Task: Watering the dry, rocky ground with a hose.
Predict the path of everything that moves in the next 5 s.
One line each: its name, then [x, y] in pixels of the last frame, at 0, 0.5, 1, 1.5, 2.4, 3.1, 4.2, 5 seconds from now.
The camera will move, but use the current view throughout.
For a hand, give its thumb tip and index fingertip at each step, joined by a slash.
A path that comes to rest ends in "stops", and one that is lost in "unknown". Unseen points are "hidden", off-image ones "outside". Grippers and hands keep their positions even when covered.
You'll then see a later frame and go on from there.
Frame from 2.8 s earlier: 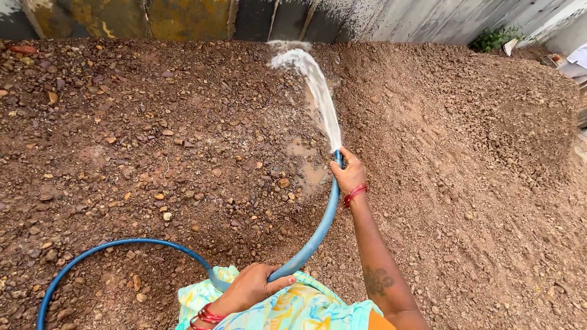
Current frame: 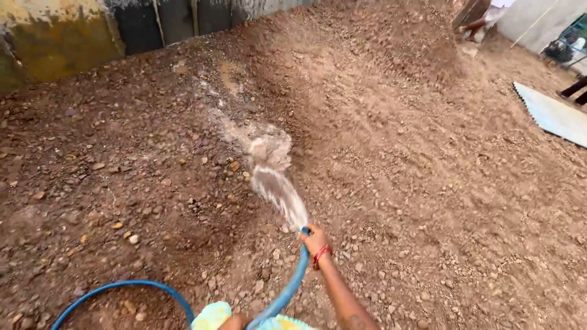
blue garden hose: [288, 292] [269, 291] [252, 296] [246, 295] [272, 273] [274, 274] [261, 278] [241, 280]
left hand: outside/[248, 328] [246, 316]/[240, 320] [221, 322]/outside [223, 321]/outside [258, 297]/[243, 307] [254, 302]/[242, 309] [233, 305]/[224, 311] [208, 293]/[196, 306]
right hand: [300, 239]/[306, 230] [288, 224]/[296, 215] [277, 232]/[288, 223] [263, 239]/[267, 230] [284, 234]/[286, 226] [289, 234]/[291, 229] [285, 236]/[293, 226] [267, 244]/[272, 240]

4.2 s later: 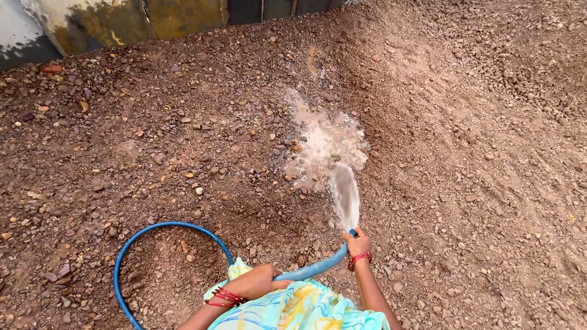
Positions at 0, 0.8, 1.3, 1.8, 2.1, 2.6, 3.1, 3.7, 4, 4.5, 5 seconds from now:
blue garden hose: [316, 269] [297, 263] [276, 261] [253, 270] [252, 269] [256, 267] [263, 271] [273, 266] stops
left hand: [292, 286]/[281, 287] [272, 268]/[259, 273] [258, 261]/[248, 269] [239, 275]/[228, 285] [241, 275]/[231, 284] [241, 281]/[238, 284] [250, 281]/[242, 289] [253, 285]/[243, 293] stops
right hand: [346, 235]/[355, 228] [326, 237]/[330, 234] [299, 235]/[303, 232] [270, 234]/[274, 226] [264, 231]/[265, 222] [261, 226]/[260, 216] [270, 229]/[270, 223] [289, 217]/[294, 206] [291, 215]/[296, 204] [291, 210]/[297, 197] [286, 218]/[290, 207]

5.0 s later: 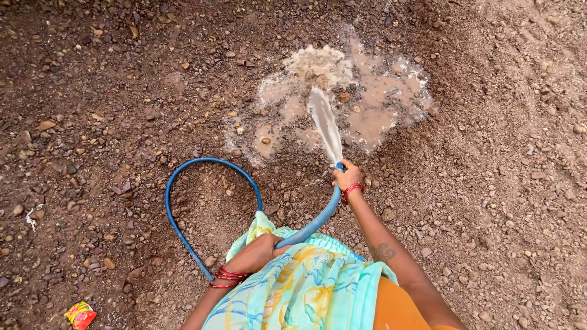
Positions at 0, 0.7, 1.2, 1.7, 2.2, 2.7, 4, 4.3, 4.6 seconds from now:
blue garden hose: [316, 224] [316, 224] [320, 225] [324, 226] [322, 228] [318, 230] [302, 233] [301, 230] [298, 227]
left hand: [295, 249]/[286, 250] [295, 247]/[286, 249] [294, 249]/[283, 250] [294, 254]/[290, 250] [297, 260]/[289, 260] [294, 266]/[289, 262] [287, 268]/[281, 271] [286, 265]/[279, 269] [280, 257]/[274, 262]
right hand: [335, 172]/[342, 159] [337, 178]/[342, 168] [348, 177]/[357, 166] [354, 162]/[363, 145] [345, 155]/[354, 136] [336, 154]/[343, 134] [297, 169]/[297, 154] [296, 173]/[293, 162] [293, 177]/[292, 165]

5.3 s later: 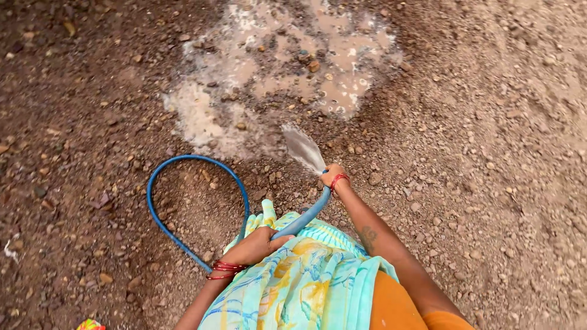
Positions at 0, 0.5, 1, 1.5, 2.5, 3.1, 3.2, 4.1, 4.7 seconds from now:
blue garden hose: [305, 217] [319, 214] [318, 215] [327, 223] [368, 250] [370, 250] [370, 251] [375, 248] [377, 247]
left hand: [291, 239]/[279, 248] [303, 233]/[285, 238] [301, 235]/[282, 239] [309, 246]/[284, 248] [349, 281]/[329, 274] [350, 280]/[328, 273] [349, 282]/[330, 274] [352, 281]/[335, 274] [348, 277]/[334, 270]
right hand: [323, 177]/[325, 174] [339, 178]/[344, 173] [341, 179]/[347, 176] [356, 189]/[357, 187] [405, 198]/[416, 186] [405, 200]/[414, 190] [404, 199]/[412, 191] [409, 198]/[418, 188] [415, 194]/[425, 185]

